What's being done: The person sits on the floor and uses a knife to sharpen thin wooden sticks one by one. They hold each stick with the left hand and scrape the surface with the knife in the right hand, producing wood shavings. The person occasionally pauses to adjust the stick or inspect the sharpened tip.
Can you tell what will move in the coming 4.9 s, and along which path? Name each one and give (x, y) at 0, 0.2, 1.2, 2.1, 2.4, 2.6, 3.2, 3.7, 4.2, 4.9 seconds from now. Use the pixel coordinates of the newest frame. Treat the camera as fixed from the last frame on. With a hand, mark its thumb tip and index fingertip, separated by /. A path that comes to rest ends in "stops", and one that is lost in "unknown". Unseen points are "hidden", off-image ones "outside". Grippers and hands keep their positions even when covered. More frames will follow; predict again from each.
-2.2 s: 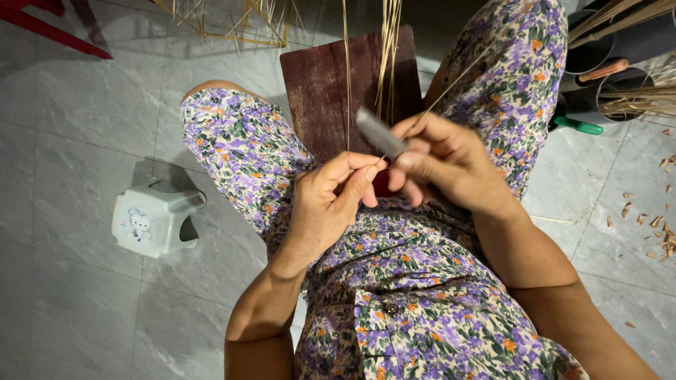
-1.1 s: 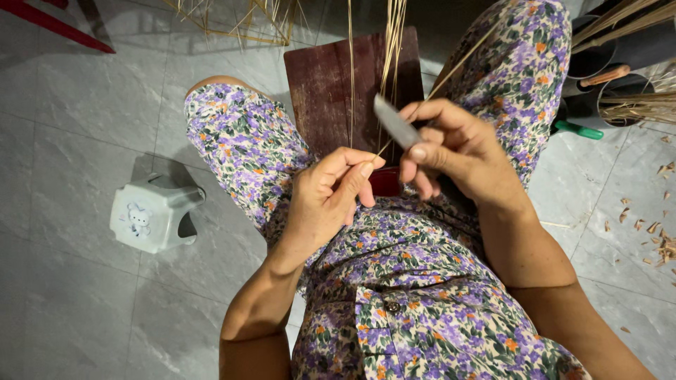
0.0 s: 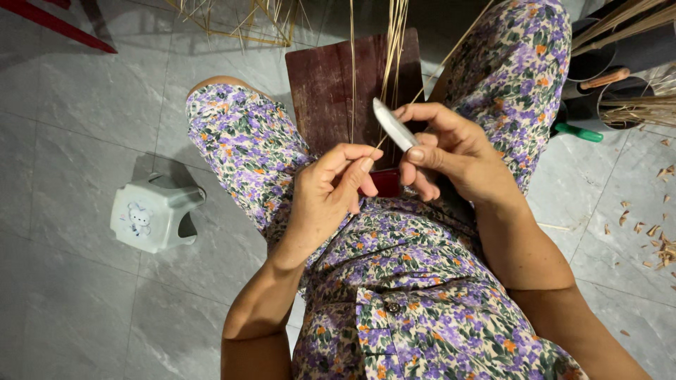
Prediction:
knife with black handle: (418, 153) (422, 152) (427, 139) (456, 113) (426, 135) (396, 154) (425, 137) (452, 119) (446, 121) (512, 93)
thin wooden stick: (431, 79) (424, 91) (417, 99) (421, 105) (416, 111) (418, 98) (422, 108) (423, 109) (424, 108) (424, 126)
left hand: (368, 161)/(378, 152) (359, 158)/(363, 143) (352, 170)/(358, 167) (349, 170)/(357, 169) (348, 170)/(356, 164) (349, 170)/(357, 166) (350, 176)/(357, 175) (348, 175)/(355, 172) (348, 175)/(355, 172) (316, 202)/(326, 209)
right hand: (412, 147)/(396, 116) (418, 146)/(402, 114) (420, 131)/(408, 105) (446, 104)/(438, 78) (412, 133)/(400, 109) (397, 147)/(383, 124) (419, 130)/(409, 110) (434, 115)/(426, 95) (435, 119)/(423, 100) (509, 82)/(506, 65)

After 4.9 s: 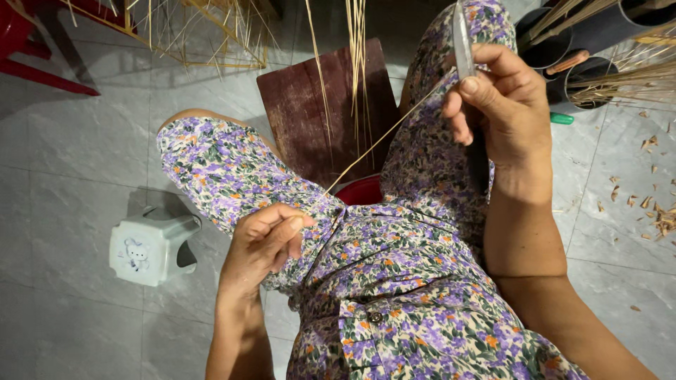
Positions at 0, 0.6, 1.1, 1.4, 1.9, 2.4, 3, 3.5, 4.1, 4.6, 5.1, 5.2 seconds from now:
knife with black handle: (469, 90) (425, 123) (431, 116) (460, 104) (385, 194) (385, 171) (383, 180) (395, 164) (375, 170) (389, 165) (391, 155) (398, 144)
thin wooden stick: (391, 132) (394, 119) (390, 106) (392, 111) (370, 93) (396, 111) (391, 91) (381, 89) (394, 100) (398, 111) (394, 106) (393, 108)
left hand: (298, 218)/(309, 223) (330, 199)/(341, 196) (327, 195)/(340, 193) (325, 196)/(337, 195) (332, 174)/(341, 157) (342, 176)/(352, 161) (339, 173)/(349, 167) (342, 168)/(351, 148) (337, 179)/(344, 176) (336, 182)/(344, 182) (329, 189)/(337, 188) (327, 190)/(336, 191)
right hand: (464, 80)/(460, 63) (420, 111)/(413, 71) (429, 107)/(451, 46) (463, 83)/(488, 33) (384, 182)/(373, 123) (389, 163)/(372, 125) (377, 182)/(354, 145) (398, 155)/(382, 113) (374, 165)/(359, 142) (389, 153)/(374, 133) (392, 144)/(379, 125) (398, 133)/(385, 116)

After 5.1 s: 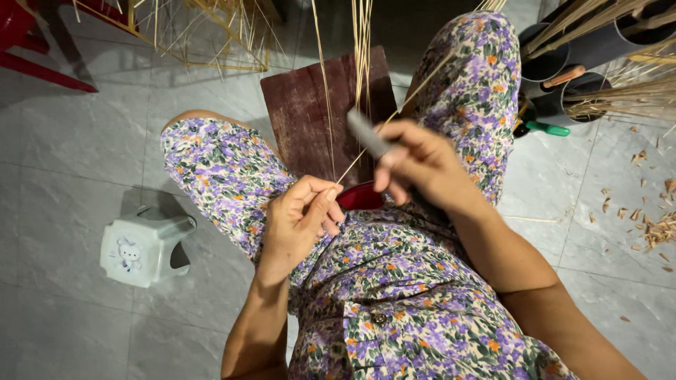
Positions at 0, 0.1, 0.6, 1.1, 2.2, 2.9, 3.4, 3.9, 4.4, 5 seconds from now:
knife with black handle: (393, 160) (400, 150) (410, 130) (404, 88) (425, 87) (415, 97) (417, 93) (413, 87) (407, 71) (369, 108)
thin wooden stick: (396, 113) (395, 115) (403, 89) (347, 57) hidden hidden hidden hidden hidden hidden
thin wooden stick: hidden hidden hidden hidden hidden hidden (348, 33) (349, 56) (322, 45) (365, 53)
left hand: (330, 192)/(338, 192) (328, 193)/(337, 194) (345, 168)/(355, 161) (341, 106)/(341, 98) (325, 105)/(320, 100) (357, 45)/(356, 49) (351, 45)/(349, 43) (350, 39)/(349, 39) (322, 70)/(326, 74) (324, 181)/(326, 180)
right hand: (394, 150)/(382, 131) (400, 139)/(387, 122) (403, 118)/(390, 96) (388, 68)/(380, 41) (424, 68)/(419, 73) (410, 78)/(395, 79) (411, 73)/(397, 72) (408, 67)/(399, 65) (404, 51)/(402, 37) (359, 102)/(343, 84)

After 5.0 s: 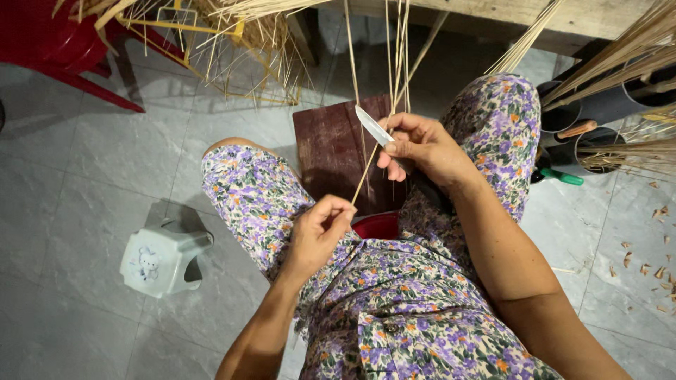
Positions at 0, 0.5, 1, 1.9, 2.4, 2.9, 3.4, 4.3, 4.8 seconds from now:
knife with black handle: (396, 151) (384, 191) (405, 178) (394, 197) (473, 152) (403, 194) (384, 213) (386, 221) (388, 221)
thin wooden stick: (396, 106) (411, 119) (401, 154) (408, 154) (405, 170) (405, 156) (394, 173) (393, 182) (391, 186)
left hand: (350, 211)/(351, 210) (344, 208)/(348, 209) (320, 229)/(323, 221) (351, 212)/(355, 213) (333, 225)/(334, 226) (347, 209)/(349, 200) (361, 206)/(358, 204) (363, 213)/(360, 214) (365, 217)/(361, 219)
right hand: (388, 145)/(375, 129) (376, 186)/(366, 177) (399, 174)/(392, 160) (387, 191)/(378, 185) (474, 136)/(472, 128) (397, 190)/(387, 171) (378, 209)/(369, 192) (382, 216)/(374, 200) (384, 215)/(376, 206)

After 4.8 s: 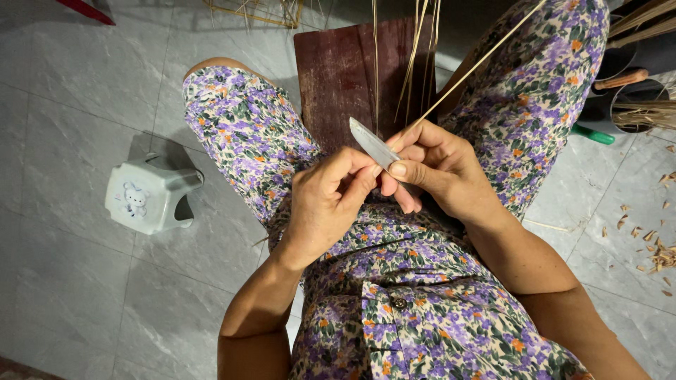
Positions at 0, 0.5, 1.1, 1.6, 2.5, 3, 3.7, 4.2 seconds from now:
knife with black handle: (401, 171) (485, 111) (404, 175) (406, 173) (433, 148) (436, 145) (476, 122) (555, 92)
thin wooden stick: (410, 129) (419, 134) (417, 126) (412, 129) (390, 150) (390, 152) (382, 161) (375, 162)
left hand: (375, 165)/(370, 168) (358, 180)/(353, 178) (374, 161)/(364, 163) (377, 163)/(366, 169) (364, 175)/(358, 170) (365, 177)/(357, 175) (349, 186)/(344, 183) (329, 192)/(328, 191)
right hand: (397, 164)/(388, 153) (494, 93)/(490, 85) (401, 169)/(393, 143) (404, 168)/(391, 147) (430, 141)/(421, 120) (431, 140)/(420, 121) (476, 112)/(468, 94) (566, 67)/(563, 65)

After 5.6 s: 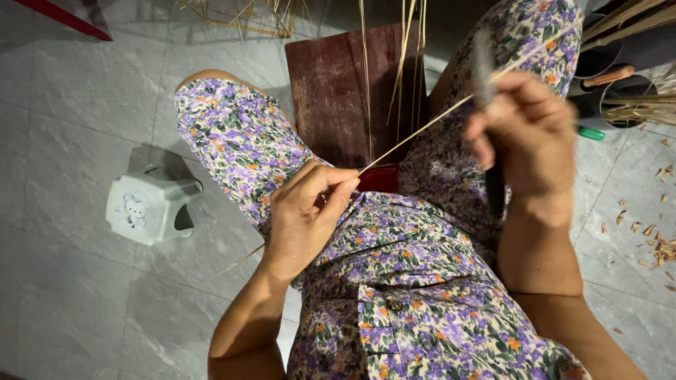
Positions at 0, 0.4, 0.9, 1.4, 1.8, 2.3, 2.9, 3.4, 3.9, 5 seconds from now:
knife with black handle: (488, 116) (449, 151) (426, 155) (550, 103) (414, 158) (386, 176) (401, 166) (450, 130) (463, 119) (471, 119)
thin wooden stick: (407, 139) (393, 134) (403, 139) (389, 142) (410, 127) (406, 127) (403, 126) (403, 138) (395, 146) (393, 134)
left hand: (356, 179)/(352, 177) (355, 172)/(356, 164) (348, 180)/(354, 181) (328, 187)/(336, 188) (362, 167)/(372, 155) (355, 168)/(360, 166) (351, 174)/(355, 176) (347, 182)/(349, 185) (340, 186)/(344, 188) (346, 174)/(351, 168)
right hand: (496, 101)/(490, 88) (451, 140)/(441, 101) (425, 147)/(412, 125) (553, 73)/(551, 63) (423, 149)/(407, 120) (389, 172)/(375, 150) (395, 162)/(382, 145) (446, 123)/(435, 109) (463, 109)/(454, 96) (462, 109)/(450, 80)

